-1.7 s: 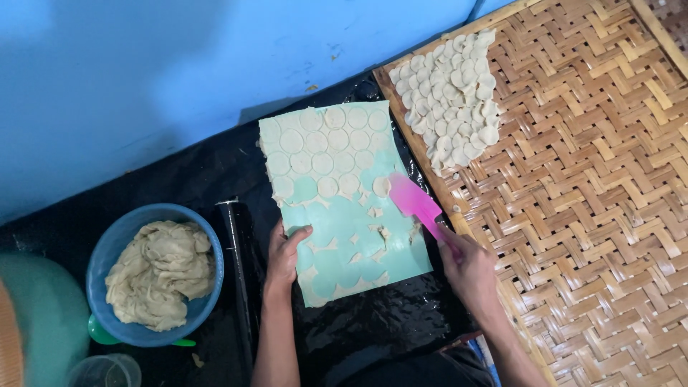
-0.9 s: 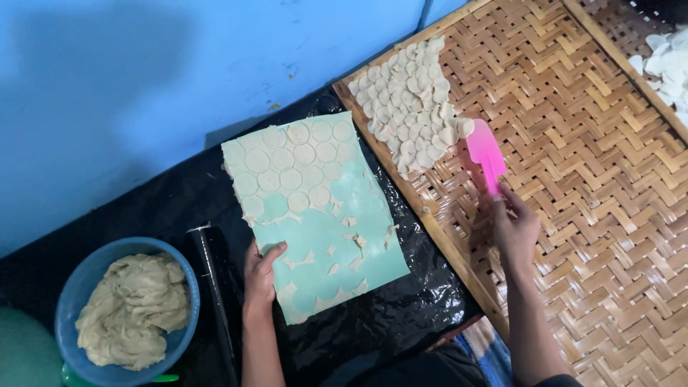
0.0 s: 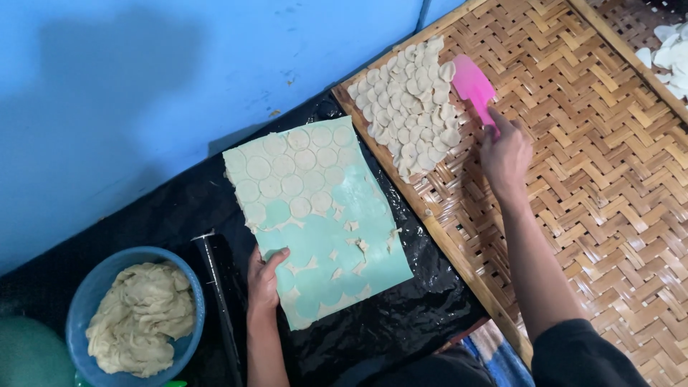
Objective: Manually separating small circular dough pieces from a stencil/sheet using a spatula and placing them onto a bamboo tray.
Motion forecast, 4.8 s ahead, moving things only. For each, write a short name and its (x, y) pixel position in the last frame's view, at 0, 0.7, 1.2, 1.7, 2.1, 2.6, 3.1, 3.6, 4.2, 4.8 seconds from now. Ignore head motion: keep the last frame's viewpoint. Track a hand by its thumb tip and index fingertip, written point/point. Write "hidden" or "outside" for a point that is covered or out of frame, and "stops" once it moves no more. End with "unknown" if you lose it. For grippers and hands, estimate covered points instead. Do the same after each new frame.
pink spatula: (477, 92) (354, 206) (339, 214) (332, 218) (419, 157) (475, 111) (478, 114) (364, 212) (358, 210) (345, 227)
small round dough piece: (300, 206) (300, 206) (300, 206) (295, 212) (383, 133) (449, 86) stops
right hand: (489, 127)/(491, 110) (391, 239)/(384, 220) (375, 244)/(366, 224) (373, 247)/(364, 235) (444, 202)/(442, 184) (485, 148)/(489, 134) (484, 164)/(490, 139) (402, 247)/(393, 225) (400, 249)/(392, 224) (392, 259)/(376, 235)

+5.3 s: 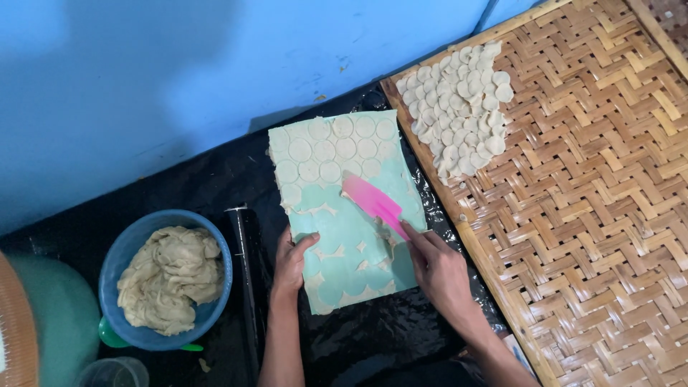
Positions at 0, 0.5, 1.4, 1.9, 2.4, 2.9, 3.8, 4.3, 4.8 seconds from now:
mint green plastic sheet: (350, 211) (350, 211) (349, 210) (350, 212) (351, 212) (350, 210) (351, 206) (338, 202) (353, 205)
pink spatula: (377, 204) (365, 222) (392, 203) (393, 207) (405, 210) (529, 139) (529, 134) (363, 193) (331, 200)
small round dough piece: (354, 192) (354, 192) (354, 192) (355, 193) (373, 192) (515, 111) (495, 125) (476, 137) (476, 137)
left hand: (316, 235)/(315, 216) (316, 235)/(315, 215) (314, 234)/(313, 215) (315, 235)/(314, 216) (314, 235)/(314, 215) (316, 232)/(313, 212) (316, 227)/(316, 207) (301, 222)/(300, 200) (314, 226)/(314, 209)
right hand: (411, 247)/(403, 221) (415, 263)/(397, 238) (420, 240)/(417, 221) (421, 244)/(419, 225) (442, 251)/(432, 235) (533, 187)/(540, 170) (535, 188)/(545, 164) (396, 236)/(394, 213) (370, 241)/(362, 216)

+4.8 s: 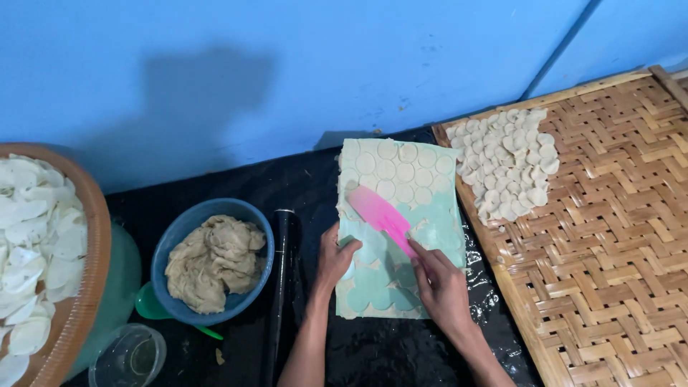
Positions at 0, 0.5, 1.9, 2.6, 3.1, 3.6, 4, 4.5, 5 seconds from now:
pink spatula: (383, 217) (376, 228) (386, 210) (388, 208) (381, 212) (386, 221) (474, 213) (587, 194) (609, 202)
small round dough piece: (347, 202) (347, 202) (347, 202) (347, 202) (346, 202) (351, 210) (446, 189) (570, 161) (566, 173)
right hand: (415, 262)/(411, 237) (425, 270)/(409, 242) (423, 252)/(417, 228) (432, 249)/(420, 222) (419, 251)/(411, 226) (425, 258)/(415, 242) (500, 265)/(493, 245) (598, 241)/(599, 226) (604, 250)/(616, 236)

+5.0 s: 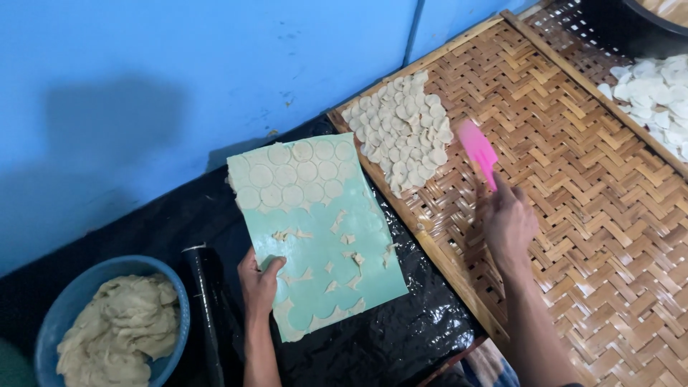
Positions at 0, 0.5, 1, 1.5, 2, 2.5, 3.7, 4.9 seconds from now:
pink spatula: (480, 152) (358, 203) (367, 203) (361, 208) (410, 188) (471, 168) (354, 208) (345, 207)
small round dough piece: (332, 188) (332, 188) (332, 188) (329, 190) (381, 164) (447, 141) (441, 147) (441, 147)
right hand: (488, 194)/(494, 179) (391, 243)/(386, 222) (395, 241)/(391, 221) (392, 244)/(388, 227) (435, 237)/(432, 218) (484, 207)/(487, 192) (388, 245)/(382, 224) (379, 241)/(374, 225)

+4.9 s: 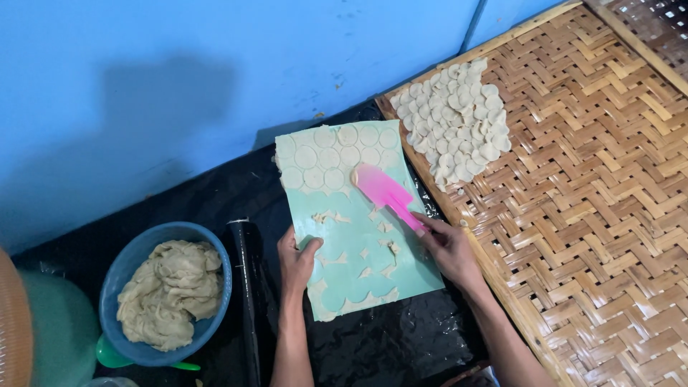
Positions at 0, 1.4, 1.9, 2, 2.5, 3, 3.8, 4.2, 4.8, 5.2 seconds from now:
pink spatula: (387, 195) (442, 220) (434, 213) (430, 214) (406, 187) (445, 215) (431, 221) (504, 180) (542, 157) (544, 149)
small round dough piece: (357, 176) (401, 202) (403, 203) (403, 203) (405, 204) (405, 204) (400, 202) (483, 147) (516, 131) (505, 134)
right hand: (418, 234)/(415, 216) (477, 259)/(475, 242) (471, 255)/(466, 235) (464, 253)/(460, 233) (442, 226)/(433, 205) (478, 263)/(474, 240) (463, 266)/(461, 247) (520, 231)/(521, 213) (552, 202)/(559, 185) (551, 208)/(555, 188)

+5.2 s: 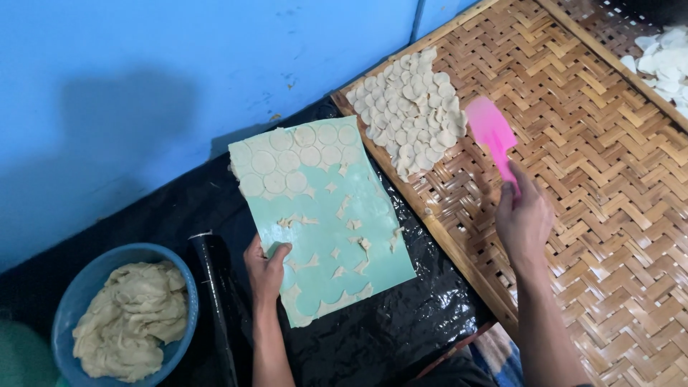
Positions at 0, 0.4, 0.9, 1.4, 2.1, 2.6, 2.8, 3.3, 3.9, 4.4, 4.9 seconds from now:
pink spatula: (493, 132) (363, 199) (338, 192) (332, 195) (465, 85) (458, 69) (463, 67) (472, 60) (330, 181) (321, 184) (320, 184)
small round dough piece: (296, 181) (296, 181) (296, 181) (294, 183) (439, 61) (430, 49) (434, 49) (423, 60) stops
left hand: (287, 244)/(285, 230) (287, 244)/(284, 229) (287, 245)/(285, 230) (287, 245)/(284, 228) (290, 240)/(289, 223) (294, 234)/(293, 219) (294, 234)/(293, 218) (293, 235)/(291, 216) (289, 235)/(286, 212) (287, 239)/(285, 218) (285, 242)/(283, 221)
right hand: (507, 188)/(508, 168) (401, 237)/(398, 218) (373, 227)/(367, 206) (373, 230)/(364, 214) (480, 126)/(483, 109) (474, 98)/(475, 85) (477, 99)/(479, 83) (489, 108)/(485, 79) (367, 221)/(363, 200) (361, 220)/(353, 197) (358, 217)/(351, 198)

